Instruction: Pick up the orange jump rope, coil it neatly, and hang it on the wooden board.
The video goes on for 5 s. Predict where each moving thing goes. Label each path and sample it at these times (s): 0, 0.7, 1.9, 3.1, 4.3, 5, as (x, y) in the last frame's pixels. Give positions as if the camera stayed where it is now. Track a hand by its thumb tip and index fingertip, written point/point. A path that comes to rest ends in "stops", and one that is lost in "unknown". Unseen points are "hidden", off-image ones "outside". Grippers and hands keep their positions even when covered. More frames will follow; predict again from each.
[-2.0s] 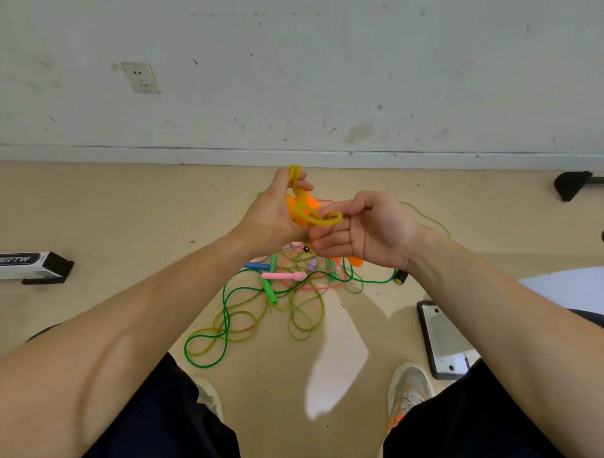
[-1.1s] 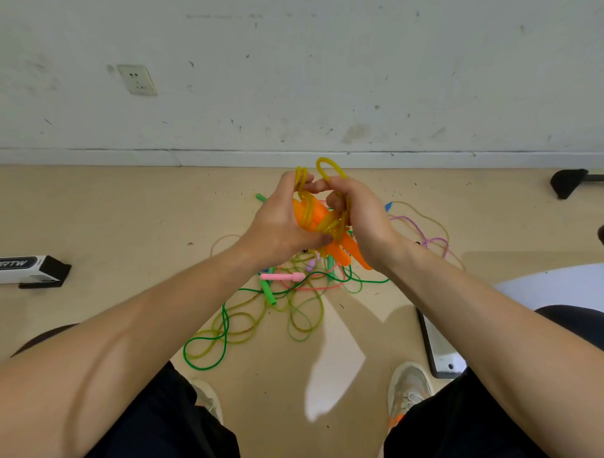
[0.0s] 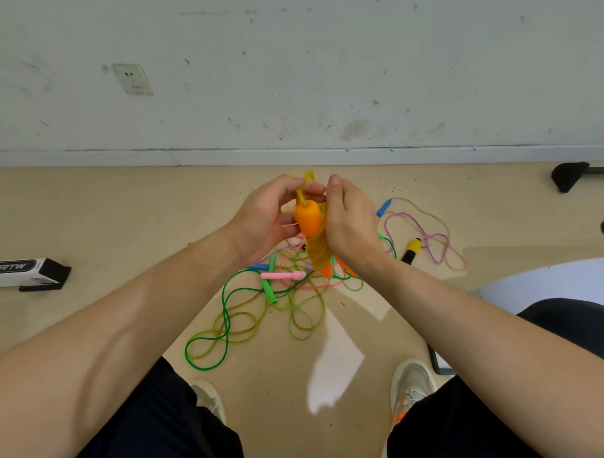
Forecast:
orange jump rope with yellow cord: (317, 233) (316, 238) (301, 260) (300, 246) outside hidden
left hand: (301, 183)/(323, 190) (305, 198)/(321, 204) (289, 209)/(301, 201) (293, 178)/(292, 177) outside unknown
right hand: (335, 175)/(320, 198) (316, 182)/(302, 192) (293, 210)/(301, 230) (300, 217)/(297, 222) outside unknown

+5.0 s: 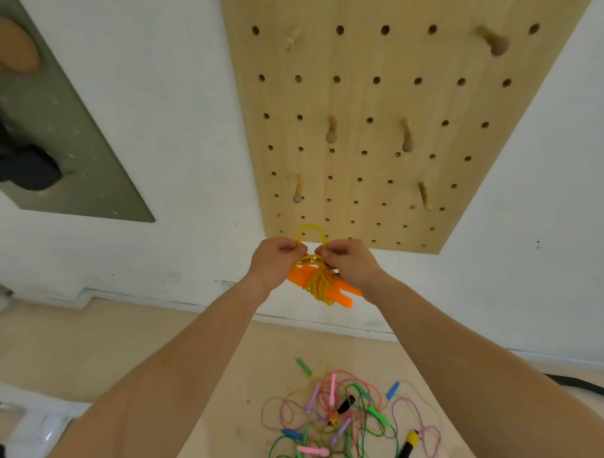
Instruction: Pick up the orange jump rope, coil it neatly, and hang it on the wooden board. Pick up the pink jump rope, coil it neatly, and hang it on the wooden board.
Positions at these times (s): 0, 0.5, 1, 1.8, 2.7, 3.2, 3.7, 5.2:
orange jump rope with yellow cord: (320, 281) (305, 233) (301, 220) (303, 224) hidden hidden hidden hidden
left hand: (305, 247)/(305, 249) (289, 203)/(291, 203) (291, 199)/(290, 197) (301, 240)/(295, 233) (323, 371)/(320, 360) (319, 425)/(314, 413) outside/(317, 447) (326, 448)/outside
right hand: (322, 253)/(315, 259) (306, 207)/(301, 211) (304, 207)/(300, 201) (356, 239)/(357, 227) (342, 364)/(344, 353) (337, 415)/(339, 400) (340, 456)/(337, 451) outside

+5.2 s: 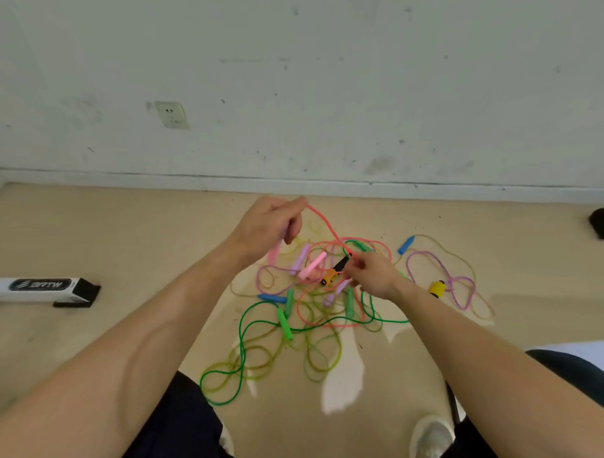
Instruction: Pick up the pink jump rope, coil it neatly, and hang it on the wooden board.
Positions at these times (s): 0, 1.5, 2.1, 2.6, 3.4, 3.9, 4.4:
pink jump rope: (313, 257) (300, 256) (313, 256) (277, 225) (312, 241) (316, 242) (313, 253)
left hand: (306, 194)/(295, 234) (299, 217)/(309, 232) (304, 200)/(312, 219) (231, 169)/(243, 181) (302, 219)/(315, 224) (314, 217)/(325, 217) (297, 227)/(306, 233)
right hand: (348, 269)/(350, 277) (337, 235)/(329, 242) (382, 212)/(364, 229) (327, 275)/(328, 323) (352, 207)/(340, 200) (344, 204)/(335, 205) (356, 196)/(353, 205)

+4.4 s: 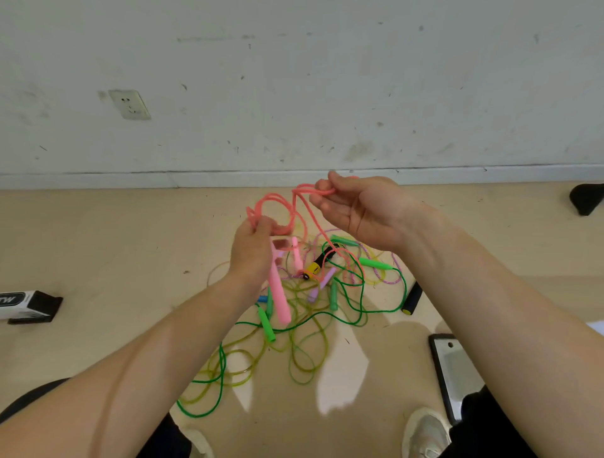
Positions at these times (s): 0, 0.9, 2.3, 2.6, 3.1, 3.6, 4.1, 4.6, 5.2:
pink jump rope: (291, 247) (294, 253) (301, 244) (288, 245) (262, 232) (255, 258) (303, 276) (301, 294) (285, 301)
left hand: (265, 219)/(276, 225) (283, 212)/(294, 227) (305, 222)/(315, 239) (294, 218)/(302, 232) (241, 172)/(243, 176) (246, 209)/(253, 215) (291, 231)/(301, 251) (313, 236)/(326, 250) (318, 256)/(327, 265)
right hand: (326, 179)/(322, 188) (359, 192)/(346, 204) (342, 183)/(341, 184) (354, 172)/(337, 177) (298, 302)/(286, 304) (313, 211)/(301, 220) (332, 181)/(321, 193) (384, 169)/(375, 173) (307, 230)/(294, 240)

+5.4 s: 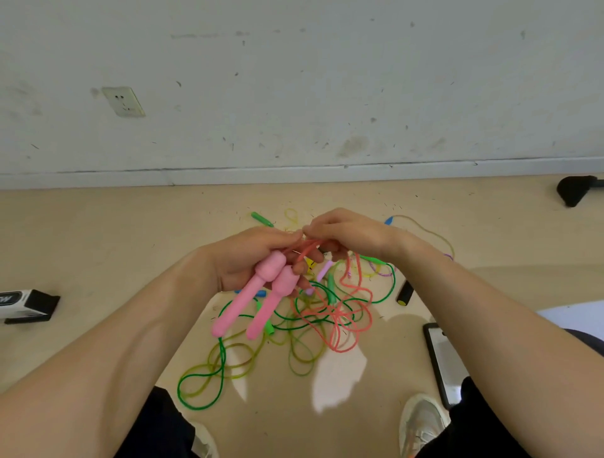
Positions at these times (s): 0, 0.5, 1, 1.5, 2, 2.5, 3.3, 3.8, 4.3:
pink jump rope: (279, 291) (297, 296) (296, 273) (280, 265) (277, 268) (289, 275) (287, 222) (275, 261) (278, 285)
left hand: (309, 237)/(322, 262) (316, 255)/(330, 267) (285, 211)/(299, 215) (264, 202)/(278, 200) (270, 204)/(275, 193) (279, 218)/(281, 187) (261, 196)/(262, 189) (254, 212)/(256, 201) (276, 240)/(290, 222)
right hand: (301, 230)/(315, 253) (318, 236)/(319, 223) (308, 219)/(313, 231) (291, 223)/(279, 238) (280, 248)/(265, 224) (289, 226)/(274, 227) (274, 256)/(269, 249) (305, 242)/(297, 252) (300, 261)/(301, 267)

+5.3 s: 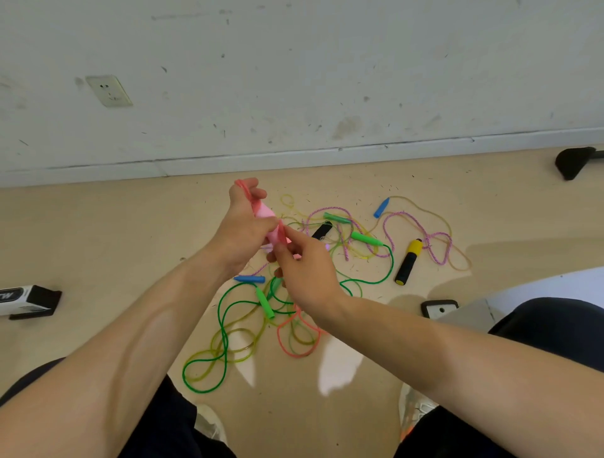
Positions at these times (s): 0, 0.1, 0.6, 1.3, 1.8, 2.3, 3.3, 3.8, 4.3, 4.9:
pink jump rope: (272, 231) (271, 226) (277, 225) (279, 220) (290, 248) (285, 252) (271, 212) (287, 240) (274, 242) (272, 212)
left hand: (271, 222)/(259, 183) (269, 210)/(253, 174) (277, 204)/(253, 171) (269, 197)/(250, 191) (283, 229)/(279, 195) (280, 241)/(281, 191) (266, 193)/(228, 188) (287, 227)/(280, 190) (277, 232)/(265, 179) (275, 197)/(226, 178)
right hand: (277, 229)/(265, 226) (281, 228)/(267, 229) (290, 236)/(283, 217) (265, 245)/(284, 266) (300, 235)/(330, 246) (312, 240)/(302, 252) (274, 244)/(268, 243) (301, 248)/(333, 252) (296, 238)/(284, 245) (283, 244)/(266, 211)

